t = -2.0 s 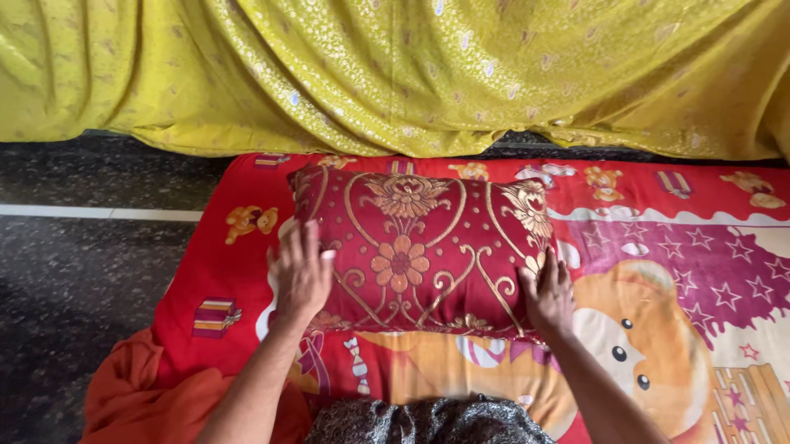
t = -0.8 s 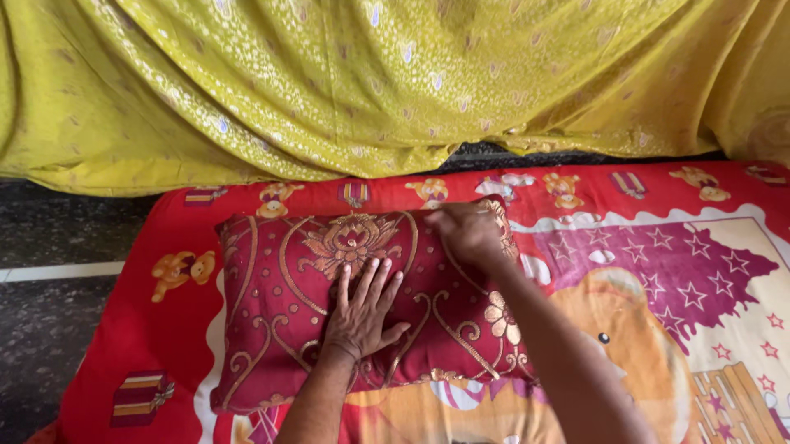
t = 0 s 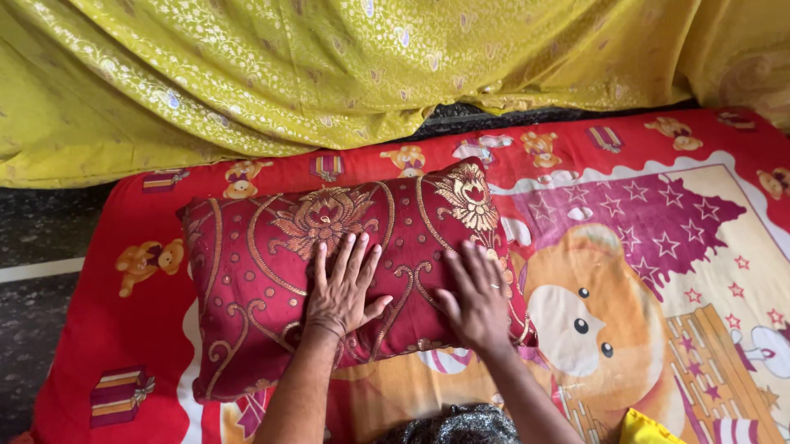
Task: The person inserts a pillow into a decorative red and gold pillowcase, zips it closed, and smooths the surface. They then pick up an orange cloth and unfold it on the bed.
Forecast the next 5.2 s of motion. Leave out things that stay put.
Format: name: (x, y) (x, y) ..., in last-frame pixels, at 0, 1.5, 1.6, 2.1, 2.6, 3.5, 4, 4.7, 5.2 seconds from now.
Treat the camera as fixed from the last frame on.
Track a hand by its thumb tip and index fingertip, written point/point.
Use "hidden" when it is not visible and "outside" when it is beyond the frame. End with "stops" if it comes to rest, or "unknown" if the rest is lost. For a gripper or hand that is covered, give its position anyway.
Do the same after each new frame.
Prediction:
red and gold floral pillow: (352, 284) (354, 280) (356, 281) (229, 376) (343, 206) (321, 113) (321, 133) (314, 128) (353, 110)
left hand: (390, 297)/(376, 244) (383, 297)/(366, 244) (379, 300)/(355, 244) (154, 379)/outside (182, 150)/(7, 59) (271, 83)/outside (331, 144)/(274, 26) (336, 119)/(299, 32) (358, 161)/(316, 58)
right hand: (442, 288)/(455, 251) (466, 244)/(472, 249) (466, 241)/(485, 252) (288, 352)/(349, 57) (314, 119)/outside (370, 44)/outside (299, 74)/outside (283, 14)/outside (354, 36)/outside

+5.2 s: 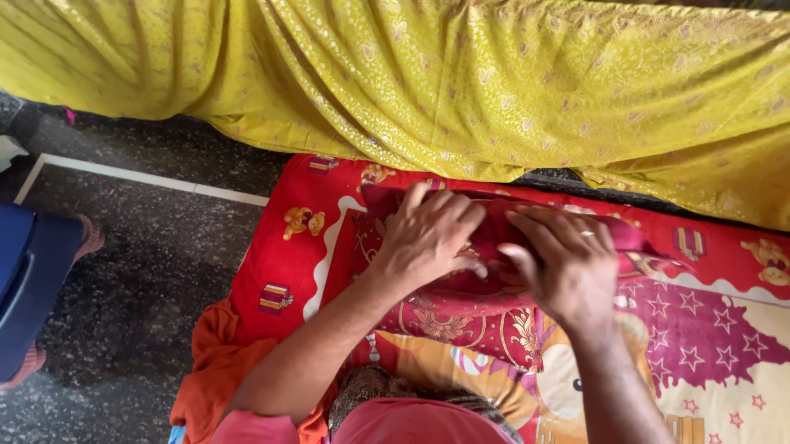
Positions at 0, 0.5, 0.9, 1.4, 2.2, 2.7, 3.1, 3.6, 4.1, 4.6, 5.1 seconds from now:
red and gold floral pillow: (488, 257) (498, 254) (488, 252) (463, 250) (454, 229) (449, 221) (487, 230) (483, 233) (461, 243) (468, 242) (474, 232)
left hand: (480, 268)/(475, 205) (493, 269)/(464, 195) (452, 218)/(430, 175) (399, 187)/(401, 195) (366, 177)/(373, 181) (370, 195)/(333, 162) (488, 247)/(461, 176) (487, 270)/(453, 188) (395, 189)/(387, 190) (398, 178)/(390, 170) (468, 268)/(455, 173)
right hand: (502, 243)/(516, 210) (569, 224)/(599, 200) (563, 226)/(580, 203) (548, 254)/(563, 219) (515, 213)/(545, 173) (476, 241)/(491, 197) (548, 204)/(556, 191) (514, 227)/(532, 200) (525, 234)/(549, 198) (554, 201)/(558, 216) (486, 245)/(517, 172)

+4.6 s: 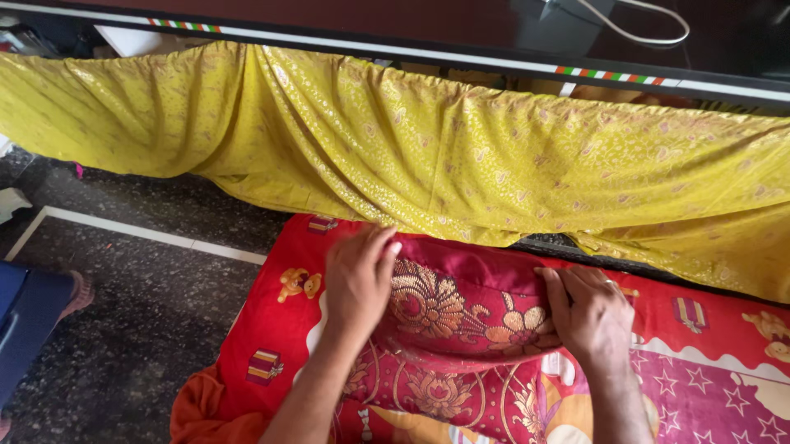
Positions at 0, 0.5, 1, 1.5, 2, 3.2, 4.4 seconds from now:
red and gold floral pillow: (467, 308) (473, 297) (466, 281) (428, 265) (506, 324) (474, 314) (479, 311)
left hand: (400, 246)/(393, 237) (468, 331)/(454, 238) (456, 282)/(443, 239) (391, 267)/(369, 238) (395, 322)/(381, 272) (412, 334)/(416, 265) (412, 322)/(413, 258)
right hand: (550, 269)/(555, 284) (485, 313)/(513, 242) (526, 307)/(573, 242) (487, 300)/(501, 284) (439, 325)/(449, 305) (464, 303)/(483, 287) (503, 308)/(533, 276)

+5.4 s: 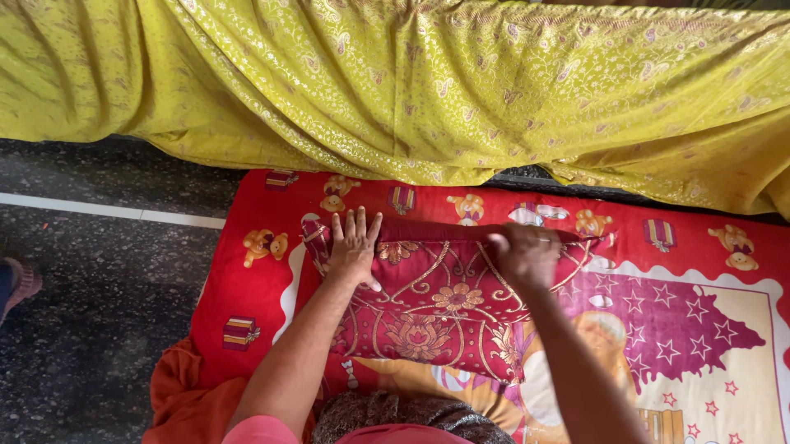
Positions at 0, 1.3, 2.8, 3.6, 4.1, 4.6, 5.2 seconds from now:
red and gold floral pillow: (444, 265) (453, 265) (464, 287) (450, 263) (438, 260) (439, 279) (435, 269)
left hand: (377, 295)/(376, 211) (358, 270)/(352, 220) (356, 266)/(338, 222) (364, 290)/(320, 222) (385, 326)/(352, 246) (416, 274)/(397, 214) (422, 291)/(381, 211)
right hand: (491, 233)/(506, 232) (536, 270)/(551, 248) (580, 325)/(569, 269) (521, 304)/(554, 256) (493, 315)/(498, 286) (543, 300)/(553, 277) (537, 285)/(538, 282)

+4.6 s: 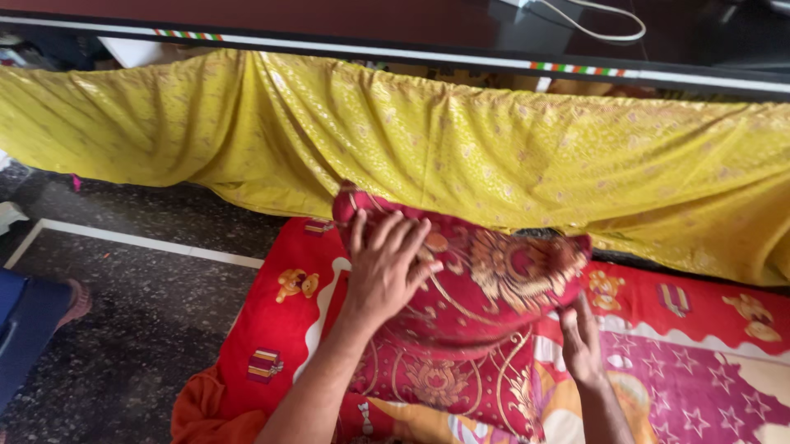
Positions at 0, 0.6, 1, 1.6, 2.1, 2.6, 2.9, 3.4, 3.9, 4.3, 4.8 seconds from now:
left hand: (442, 265)/(426, 221) (445, 281)/(414, 218) (454, 321)/(439, 237) (420, 238)/(405, 214) (406, 236)/(396, 237) (444, 290)/(411, 225) (448, 315)/(431, 230) (445, 305)/(428, 255) (440, 299)/(417, 240) (458, 315)/(456, 222) (457, 298)/(440, 239)
right hand: (552, 315)/(561, 297) (545, 299)/(546, 298) (461, 292)/(473, 260) (525, 267)/(543, 251) (535, 264)/(546, 274) (462, 325)/(488, 237) (460, 311)/(482, 244) (463, 302)/(475, 248) (473, 304)/(499, 240) (475, 282)/(503, 256) (485, 316)/(490, 238)

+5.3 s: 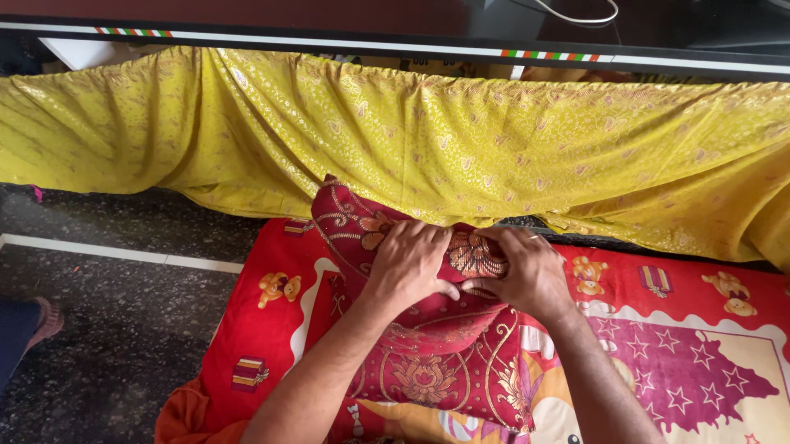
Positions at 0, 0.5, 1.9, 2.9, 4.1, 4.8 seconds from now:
red and gold floral pillow: (434, 281) (422, 276) (400, 260) (430, 346) (432, 330) (432, 330)
left hand: (456, 298)/(442, 223) (433, 293)/(415, 228) (384, 271)/(361, 251) (430, 329)/(421, 301) (442, 336)/(434, 303) (440, 335)/(433, 300)
right hand: (469, 286)/(482, 232) (465, 306)/(470, 280) (483, 300)/(486, 271) (439, 334)/(448, 309) (482, 331)/(493, 309) (445, 333)/(459, 305)

